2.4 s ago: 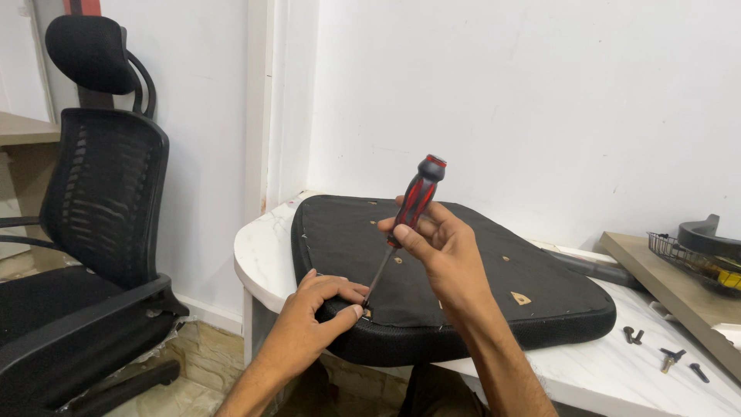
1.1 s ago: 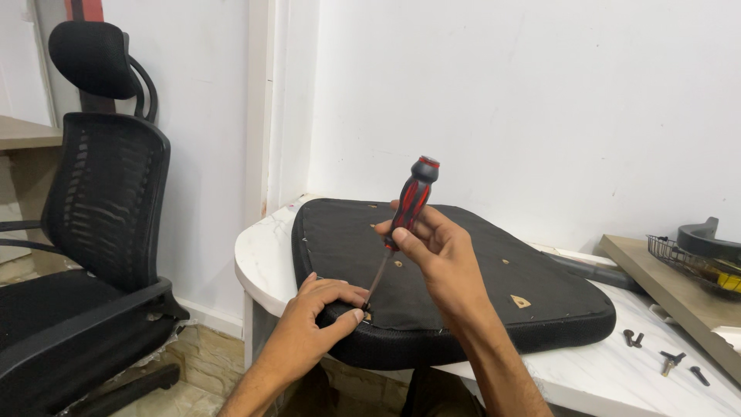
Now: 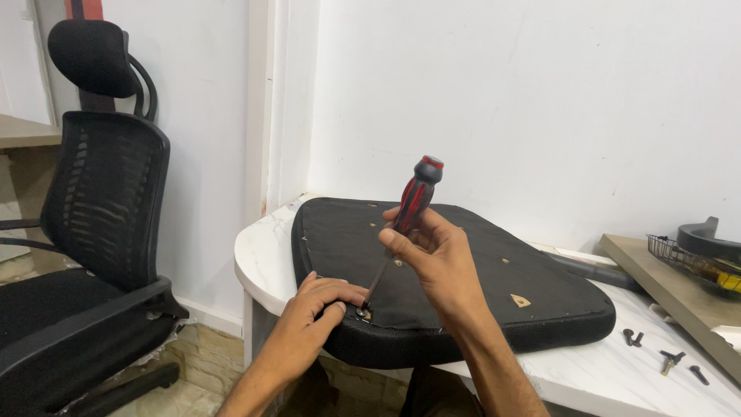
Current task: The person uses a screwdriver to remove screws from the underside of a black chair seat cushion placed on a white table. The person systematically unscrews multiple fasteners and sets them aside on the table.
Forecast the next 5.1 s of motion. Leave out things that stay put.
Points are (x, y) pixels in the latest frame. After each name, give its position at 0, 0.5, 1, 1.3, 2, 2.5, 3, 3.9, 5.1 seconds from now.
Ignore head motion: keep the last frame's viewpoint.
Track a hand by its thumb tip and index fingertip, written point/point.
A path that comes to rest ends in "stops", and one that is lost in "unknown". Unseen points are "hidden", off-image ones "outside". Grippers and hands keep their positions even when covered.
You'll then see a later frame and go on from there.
left hand: (343, 306)/(363, 306) (344, 305)/(363, 306) (351, 302)/(364, 304) (350, 305)/(363, 305) (353, 303)/(364, 308) (354, 306)/(363, 305) (353, 306)/(366, 301) (362, 314)/(364, 308) (368, 320)/(369, 309)
right hand: (383, 237)/(389, 222) (392, 231)/(389, 209) (385, 237)/(390, 223) (387, 233)/(392, 218) (387, 236)/(392, 221) (388, 225)/(387, 208) (381, 235)/(388, 221) (396, 226)/(398, 208) (394, 238)/(401, 217)

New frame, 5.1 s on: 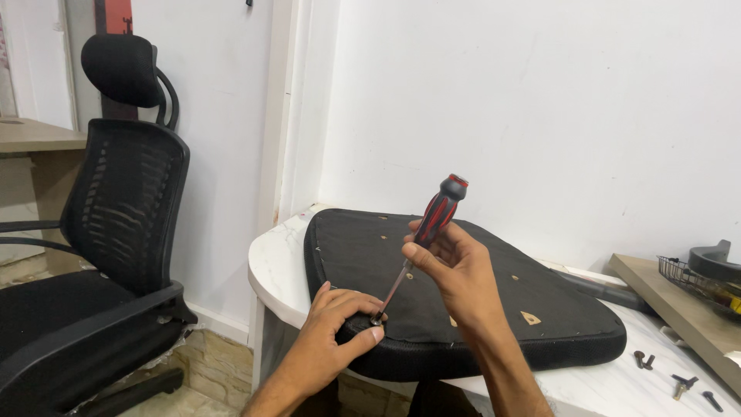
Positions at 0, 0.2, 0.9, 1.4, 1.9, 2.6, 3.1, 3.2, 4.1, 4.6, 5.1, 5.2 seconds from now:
right hand: (409, 251)/(415, 230) (414, 245)/(419, 215) (416, 245)/(428, 216) (411, 248)/(416, 231) (408, 244)/(412, 217) (404, 246)/(406, 223) (411, 241)/(413, 220) (407, 247)/(414, 230) (408, 244)/(418, 215) (403, 245)/(412, 218) (404, 248)/(409, 230) (411, 238)/(414, 216)

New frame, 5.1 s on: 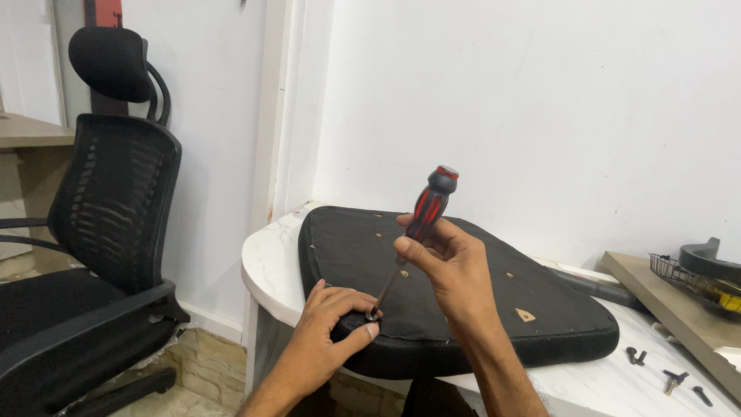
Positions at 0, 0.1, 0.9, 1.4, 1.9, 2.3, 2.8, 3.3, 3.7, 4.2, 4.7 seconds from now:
left hand: (375, 329)/(376, 319) (375, 327)/(375, 318) (374, 323)/(374, 318) (373, 323)/(374, 318) (374, 323)/(375, 318) (373, 324)/(374, 318) (374, 323)/(378, 316) (374, 324)/(373, 319) (374, 322)/(374, 317) (381, 344)/(374, 318) (381, 343)/(373, 318)
right hand: (399, 245)/(404, 227) (405, 235)/(409, 214) (401, 239)/(407, 220) (396, 243)/(403, 223) (404, 237)/(407, 211) (405, 237)/(406, 214) (408, 236)/(409, 212) (397, 242)/(402, 224) (400, 240)/(406, 226) (402, 241)/(406, 212) (398, 241)/(404, 220)

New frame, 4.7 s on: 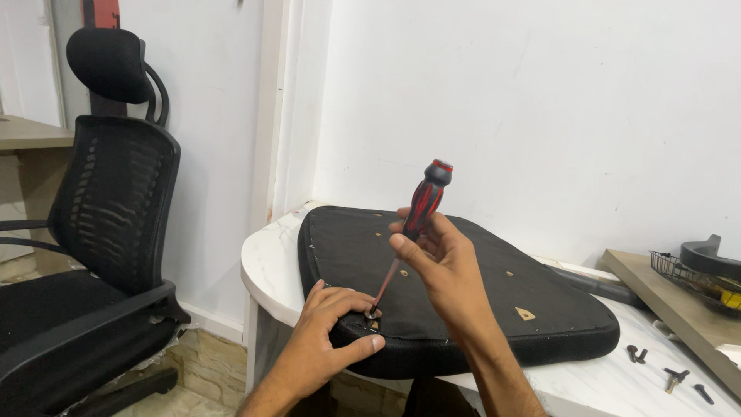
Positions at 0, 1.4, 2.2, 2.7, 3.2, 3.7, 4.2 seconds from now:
red and black screwdriver: (417, 221) (417, 222) (451, 253) (445, 248) (426, 233) (421, 228) (415, 225)
left hand: (380, 343)/(372, 319) (371, 323)/(371, 318) stops
right hand: (396, 241)/(402, 220) (399, 239)/(402, 220) (431, 264)/(445, 239) (429, 257)/(443, 236) (417, 240)/(422, 215) (403, 242)/(409, 227) (400, 235)/(408, 208)

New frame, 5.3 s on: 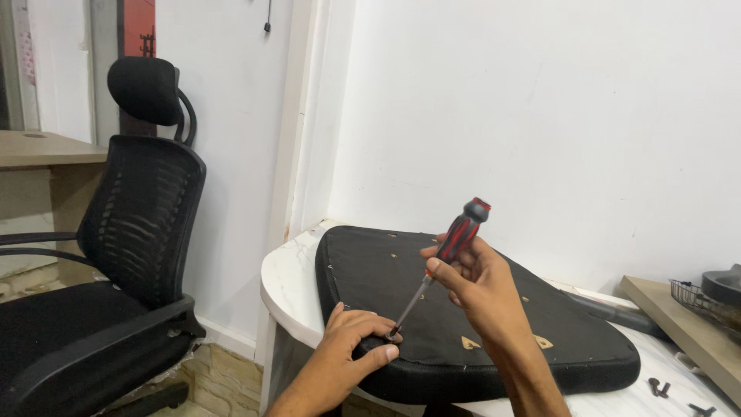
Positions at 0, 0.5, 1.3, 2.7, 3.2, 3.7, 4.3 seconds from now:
right hand: (432, 263)/(439, 244) (433, 269)/(442, 253) (418, 266)/(428, 261) (429, 265)/(437, 245) (425, 270)/(436, 259) (426, 273)/(436, 247) (434, 273)/(426, 258)

